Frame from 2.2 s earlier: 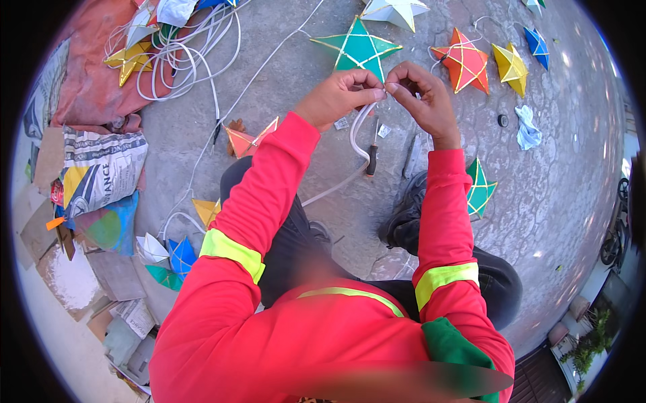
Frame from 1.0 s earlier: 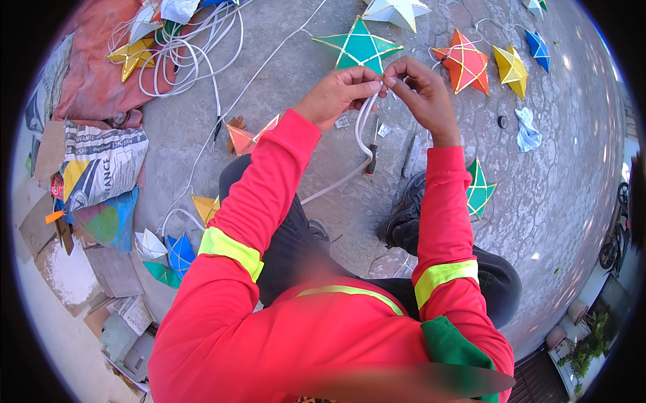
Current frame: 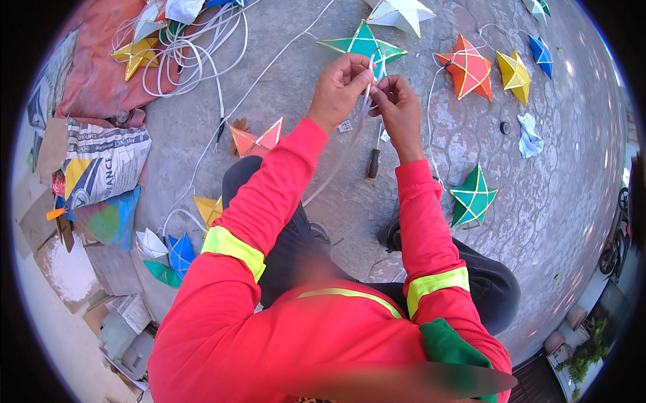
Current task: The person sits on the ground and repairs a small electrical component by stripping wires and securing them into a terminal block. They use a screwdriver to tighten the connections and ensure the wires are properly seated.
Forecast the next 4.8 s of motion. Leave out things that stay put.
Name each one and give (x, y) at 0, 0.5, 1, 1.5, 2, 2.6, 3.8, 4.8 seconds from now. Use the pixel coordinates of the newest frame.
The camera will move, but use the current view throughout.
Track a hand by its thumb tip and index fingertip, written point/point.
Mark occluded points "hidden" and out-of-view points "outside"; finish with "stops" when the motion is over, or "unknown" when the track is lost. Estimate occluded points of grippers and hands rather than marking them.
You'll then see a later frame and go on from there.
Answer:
left hand: (369, 70)/(371, 70) (379, 79)/(377, 75) (382, 84)/(379, 80) (383, 89)/(379, 85) (382, 89)/(382, 85) (381, 91)/(382, 85) (380, 88)/(378, 83) (385, 85)/(389, 82)
right hand: (370, 90)/(376, 86) (394, 72)/(397, 65) (390, 77)/(392, 72) (392, 79)/(391, 74) (394, 82)/(394, 79) (395, 86)/(401, 76) (391, 77)/(392, 74) (398, 81)/(394, 76)

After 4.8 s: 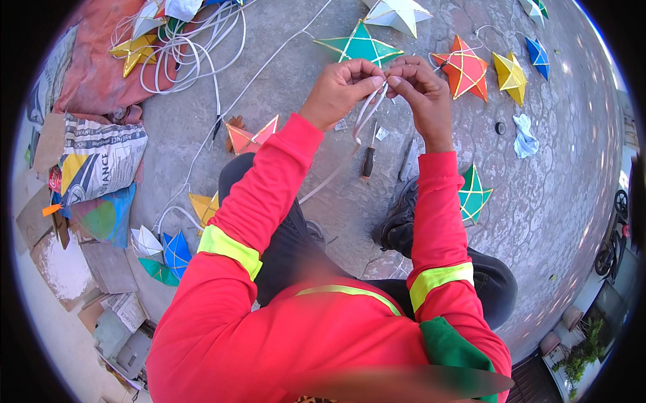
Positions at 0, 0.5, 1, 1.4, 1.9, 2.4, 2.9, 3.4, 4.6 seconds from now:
white electrical cable: (357, 140) (362, 133) (368, 131) (367, 132) (370, 131) (370, 131) (371, 134) (366, 136) (363, 137)
left hand: (380, 82)/(384, 79) (377, 76)/(376, 73) (375, 77)/(375, 75) (374, 78)/(373, 77) (370, 80)/(372, 76) (371, 79)/(372, 75) (376, 80)/(377, 76) (381, 87)/(382, 86) (379, 88)/(379, 87)

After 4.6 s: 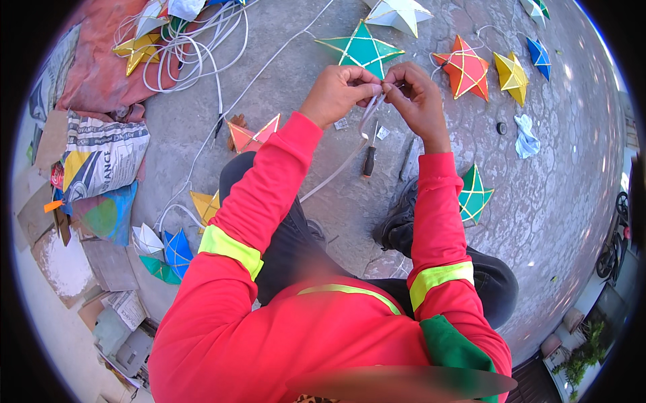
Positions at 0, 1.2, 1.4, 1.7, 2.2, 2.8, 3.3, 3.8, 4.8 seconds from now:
left hand: (379, 86)/(379, 85) (369, 77)/(369, 75) (369, 79)/(368, 76) (370, 77)/(372, 76) (369, 76)/(373, 75) (373, 82)/(372, 76) (371, 81)/(373, 76) (372, 83)/(373, 79) (368, 77)/(370, 78)

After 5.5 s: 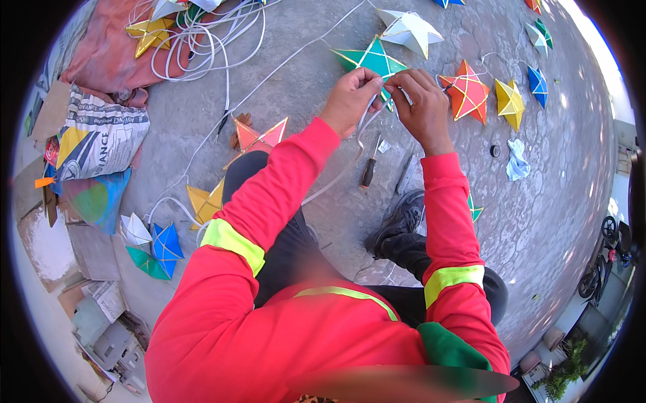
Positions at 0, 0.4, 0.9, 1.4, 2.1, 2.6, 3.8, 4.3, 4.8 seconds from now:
white electrical cable: (359, 142) (351, 140) (350, 133) (351, 129) (346, 126) (349, 135) (323, 167) (318, 175) (357, 138)
left hand: (380, 79)/(380, 83) (371, 69)/(371, 72) (367, 63)/(367, 65) (361, 65)/(361, 66) (365, 65)/(365, 67) (364, 68)/(364, 73) (378, 71)/(378, 73) stops
right hand: (389, 90)/(390, 84) (383, 83)/(383, 71) (381, 88)/(377, 88) (402, 73)/(400, 72) (395, 92)/(397, 86) (372, 85)/(373, 72) (388, 80)/(385, 81) (388, 79)/(381, 88) (387, 82)/(391, 76)

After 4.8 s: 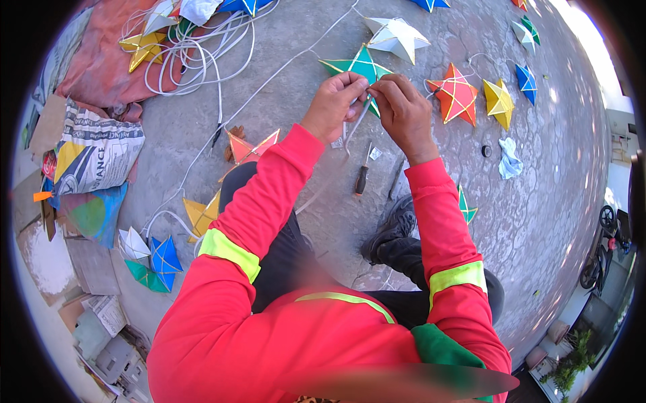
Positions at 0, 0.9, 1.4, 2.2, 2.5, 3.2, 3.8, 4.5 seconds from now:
white electrical cable: (346, 147) (332, 150) (335, 150) (333, 143) (333, 152) (323, 162) (336, 148) (342, 133)
left hand: (365, 81)/(364, 85) (371, 108)/(373, 109) (372, 104)/(371, 109) (369, 104)/(369, 105) (367, 111)/(367, 115) (366, 98)/(364, 100) (368, 102)/(367, 108) (365, 84)/(364, 81)
right hand: (373, 91)/(377, 85) (379, 114)/(376, 98) (383, 110)/(381, 104) (382, 94)/(374, 101) (378, 111)/(371, 102) (383, 97)/(375, 95) (380, 105)/(378, 99) (389, 90)/(386, 75)

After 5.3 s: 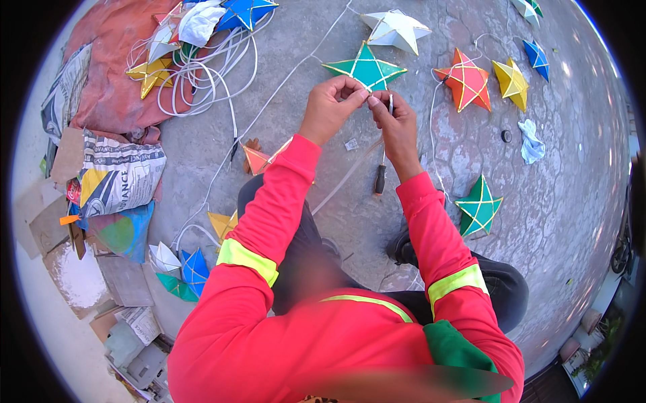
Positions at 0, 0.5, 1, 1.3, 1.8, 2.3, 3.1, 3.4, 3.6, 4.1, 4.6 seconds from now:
white electrical cable: (366, 154) (360, 153) (356, 157) (359, 156) (355, 167) (369, 164) (368, 142) (367, 145) (368, 146) (370, 144) (375, 145)
small terminal block: (351, 145) (351, 145) (351, 145) (351, 145) (351, 145) (359, 123) (380, 64) (386, 70) stops
left hand: (364, 94)/(363, 92) (344, 86)/(349, 102) (347, 106)/(346, 105) (338, 96)/(334, 91) (343, 105)/(340, 98) (354, 145)/(355, 135) (367, 63)/(365, 56) (375, 71)/(373, 61) (377, 75)/(374, 63) (385, 80)/(373, 61) (389, 82)/(378, 63)
right hand: (371, 100)/(368, 99) (372, 100)/(373, 99) (360, 107)/(360, 103) (359, 104)/(356, 108) (358, 115)/(357, 116) (411, 118)/(411, 111) (393, 94)/(387, 91) (387, 96)/(389, 94) (388, 94)/(391, 94) stops

